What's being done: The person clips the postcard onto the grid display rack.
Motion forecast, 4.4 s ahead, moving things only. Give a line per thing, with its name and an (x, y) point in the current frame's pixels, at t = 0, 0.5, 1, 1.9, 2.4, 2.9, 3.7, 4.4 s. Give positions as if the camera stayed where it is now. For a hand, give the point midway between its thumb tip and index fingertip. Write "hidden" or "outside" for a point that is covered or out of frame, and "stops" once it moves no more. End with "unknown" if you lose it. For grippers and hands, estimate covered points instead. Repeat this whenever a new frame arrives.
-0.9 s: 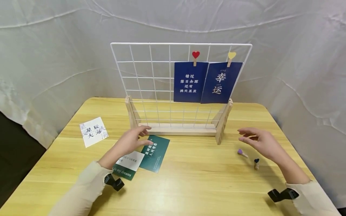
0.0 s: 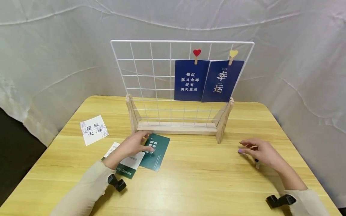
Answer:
left hand: (154, 140) (154, 144) (154, 147) (155, 148) (160, 154) (160, 153) (157, 153) (155, 156)

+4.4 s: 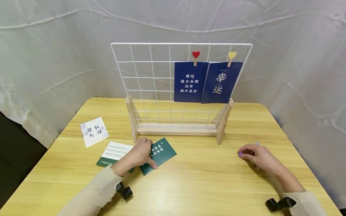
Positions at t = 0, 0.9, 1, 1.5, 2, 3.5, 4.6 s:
dark green postcard: (157, 156) (158, 155) (158, 155) (158, 156) (158, 154) (159, 152) (163, 147)
purple heart clothespin: (241, 155) (241, 155) (241, 155) (240, 155) (240, 155) (240, 155) (235, 146)
left hand: (156, 157) (157, 157) (157, 156) (158, 154) (159, 153) (157, 153) (157, 137)
right hand: (240, 154) (240, 154) (240, 153) (240, 154) (239, 154) (239, 154) (234, 145)

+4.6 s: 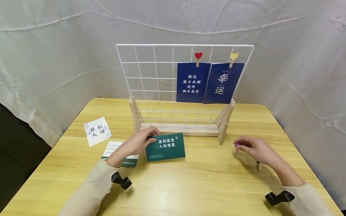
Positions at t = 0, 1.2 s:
dark green postcard: (165, 147) (159, 126)
purple heart clothespin: (237, 146) (217, 124)
left hand: (159, 137) (151, 119)
right hand: (235, 145) (216, 123)

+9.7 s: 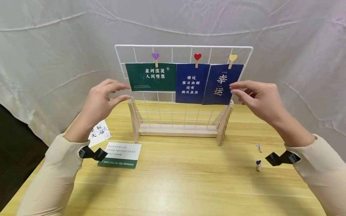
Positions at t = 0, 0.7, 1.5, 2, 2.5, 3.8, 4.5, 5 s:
left hand: (130, 94) (127, 117) (127, 132) (126, 138) (122, 143) (117, 147) stops
right hand: (233, 90) (246, 118) (251, 141) (252, 151) (253, 156) (258, 161) stops

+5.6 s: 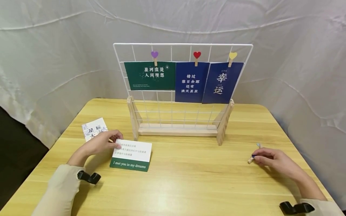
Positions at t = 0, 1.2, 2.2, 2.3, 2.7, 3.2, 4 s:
white postcard with green stripe: (131, 155) (147, 142) (167, 134) (169, 132) (175, 128) (180, 125) (190, 122)
dark blue heart clothespin: (252, 159) (247, 149) (232, 129) (230, 128) (224, 122) (216, 118) (208, 111)
left hand: (122, 144) (134, 132) (154, 124) (155, 123) (162, 119) (168, 116) (178, 113)
right hand: (255, 157) (249, 146) (233, 128) (231, 125) (225, 121) (219, 116) (210, 109)

